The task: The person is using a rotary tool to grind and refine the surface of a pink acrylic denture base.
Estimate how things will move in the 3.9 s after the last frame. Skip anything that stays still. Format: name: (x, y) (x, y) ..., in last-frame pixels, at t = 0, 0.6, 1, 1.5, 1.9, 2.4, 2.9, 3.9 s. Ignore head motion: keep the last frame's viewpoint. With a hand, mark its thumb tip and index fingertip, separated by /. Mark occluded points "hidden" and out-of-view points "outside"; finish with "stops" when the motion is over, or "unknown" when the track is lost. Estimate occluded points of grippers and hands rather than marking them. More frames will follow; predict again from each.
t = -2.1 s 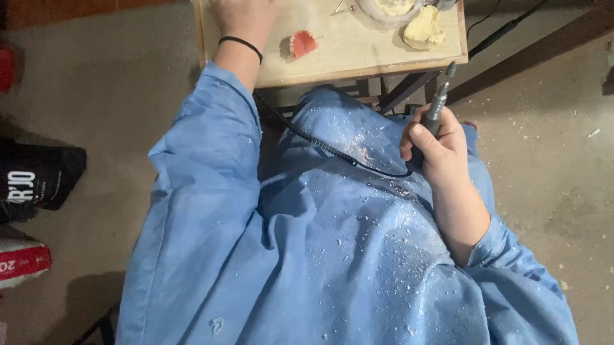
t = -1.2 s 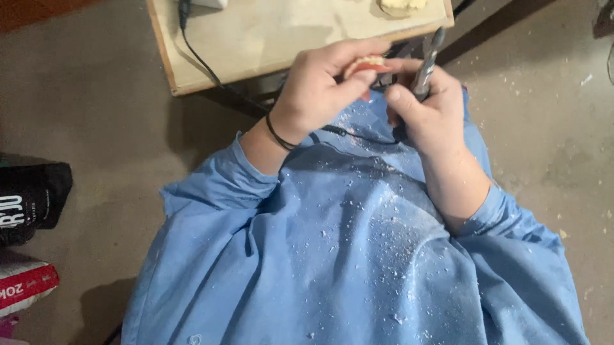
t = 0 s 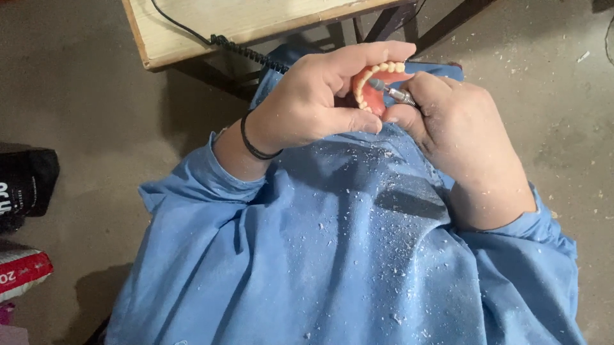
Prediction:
pink acrylic denture: (377, 86) (370, 87) (369, 84) (370, 84) (370, 81) (372, 76) (380, 74) (382, 70)
corded rotary tool: (413, 100) (404, 100) (407, 97) (406, 99) (409, 95) (408, 91) (406, 90) (404, 89)
left hand: (384, 127)/(406, 46) (374, 123)/(403, 62) (375, 121)/(403, 63) (376, 119)/(403, 62) (377, 121)/(403, 61) (380, 115)/(403, 50) (383, 114)/(405, 46) (386, 104)/(403, 39)
right hand: (388, 112)/(407, 98) (377, 117)/(428, 109) (376, 115)/(425, 106) (375, 112)/(427, 105) (373, 113)/(429, 106) (379, 106)/(427, 101) (386, 102)/(402, 89) (384, 96)/(415, 97)

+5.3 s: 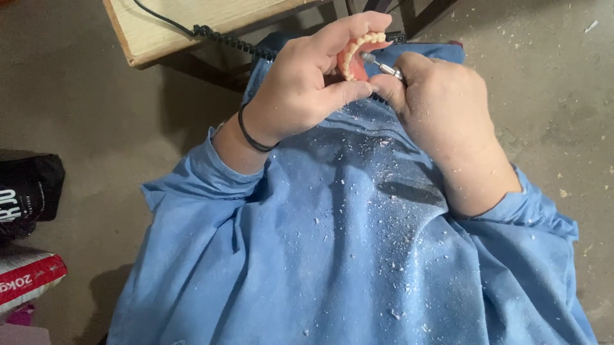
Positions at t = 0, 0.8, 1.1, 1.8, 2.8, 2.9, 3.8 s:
left hand: (370, 88)/(384, 24) (373, 84)/(382, 20) (372, 81)/(379, 17) (371, 84)/(375, 18) (374, 86)/(376, 20) (372, 85)/(377, 19) (375, 108)/(375, 23)
right hand: (371, 81)/(413, 94) (372, 75)/(417, 94) (370, 77)/(416, 92) (372, 78)/(420, 93) (368, 76)/(414, 89) (368, 75)/(413, 88) (369, 84)/(407, 75)

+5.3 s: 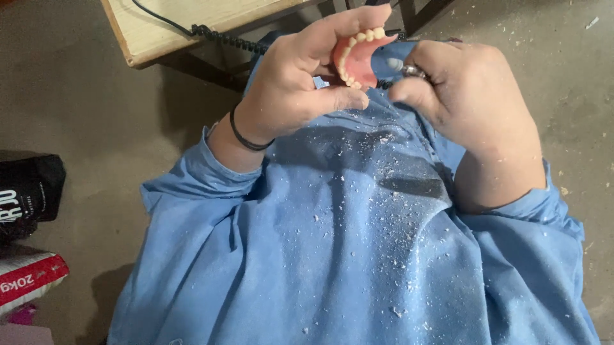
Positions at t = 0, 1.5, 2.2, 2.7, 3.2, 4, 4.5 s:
corded rotary tool: (414, 71) (395, 70) (388, 76) (392, 71) (435, 58) (414, 58) (387, 70)
left hand: (375, 103)/(377, 15) (364, 90)/(388, 26) (359, 95)/(387, 32) (360, 92)/(386, 29) (386, 78)/(373, 14) (376, 87)/(346, 78) (376, 84)/(354, 86)
right hand: (387, 88)/(410, 77) (364, 96)/(418, 77) (358, 108)/(392, 70) (359, 104)/(407, 77) (376, 67)/(384, 59) (403, 67)/(424, 46) (376, 75)/(417, 81)

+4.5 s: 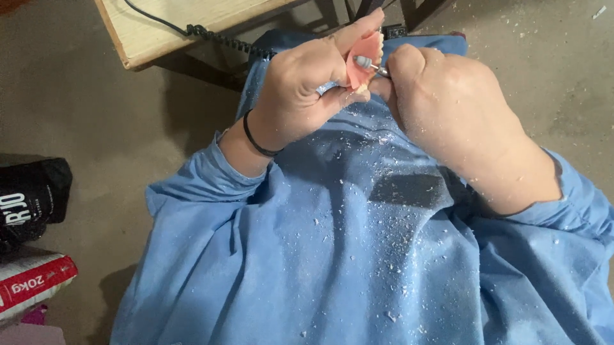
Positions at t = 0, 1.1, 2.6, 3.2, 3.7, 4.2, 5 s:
corded rotary tool: (384, 72) (382, 85) (388, 84) (382, 79) (378, 87) (379, 91) (391, 75)
left hand: (372, 87)/(350, 90) (374, 91)/(355, 96) (377, 86)/(348, 84) (374, 74)/(351, 84) (371, 79)/(357, 79) (373, 77)/(356, 84) (366, 73)/(346, 90)
right hand: (373, 77)/(414, 82) (375, 94)/(392, 98) (345, 105)/(404, 86) (348, 98)/(404, 85) (350, 96)/(396, 89) (349, 98)/(398, 88) (348, 105)/(409, 79)

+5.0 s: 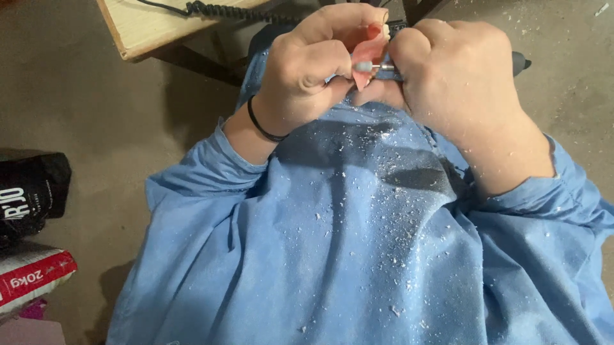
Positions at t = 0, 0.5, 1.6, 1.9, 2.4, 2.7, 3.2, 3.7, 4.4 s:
pink acrylic denture: (369, 56) (368, 59) (370, 60) (370, 60) (367, 53) (366, 50) (362, 72) (360, 71) (352, 74)
corded rotary tool: (396, 68) (392, 78) (393, 69) (392, 69) (391, 63) (411, 42) (406, 63) (416, 53) (403, 66)
left hand: (372, 65)/(351, 82) (375, 71)/(355, 82) (372, 71)/(351, 81) (374, 69)/(356, 81) (371, 65)/(352, 78) (375, 81)/(351, 81) (362, 104)/(333, 93) (359, 97)/(327, 82) (345, 94)/(326, 77)
right hand: (353, 98)/(414, 72) (350, 101)/(405, 72) (357, 102)/(415, 76) (354, 102)/(414, 75) (358, 97)/(411, 72) (382, 78)/(416, 63) (373, 89)/(425, 68) (377, 98)/(419, 64) (364, 102)/(417, 72)

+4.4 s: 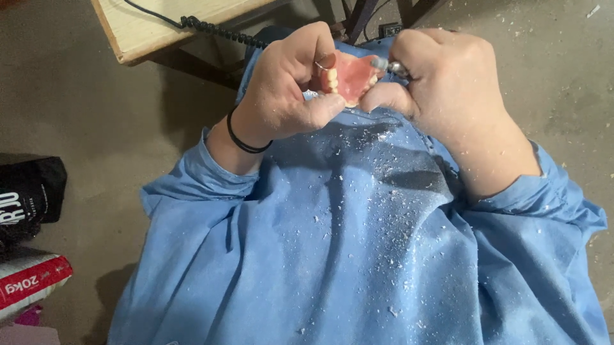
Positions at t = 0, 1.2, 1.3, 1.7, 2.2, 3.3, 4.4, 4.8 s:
pink acrylic denture: (349, 78) (351, 73) (349, 76) (346, 69) (347, 68) (349, 64) (359, 48) (363, 64)
corded rotary tool: (399, 69) (401, 56) (396, 63) (385, 66) (383, 73) (383, 70) (419, 56) (411, 67)
left hand: (342, 97)/(324, 80) (342, 87)/(329, 86) (344, 84)/(330, 85) (353, 81)/(334, 80) (342, 78)/(335, 78) (349, 74)/(337, 77) (350, 69)/(345, 42) (365, 82)/(372, 14)
right hand: (361, 104)/(413, 74) (354, 98)/(425, 65) (353, 97)/(422, 66) (349, 88)/(410, 65) (347, 79)/(408, 74) (349, 82)/(411, 74) (380, 53)/(379, 24) (369, 75)/(383, 66)

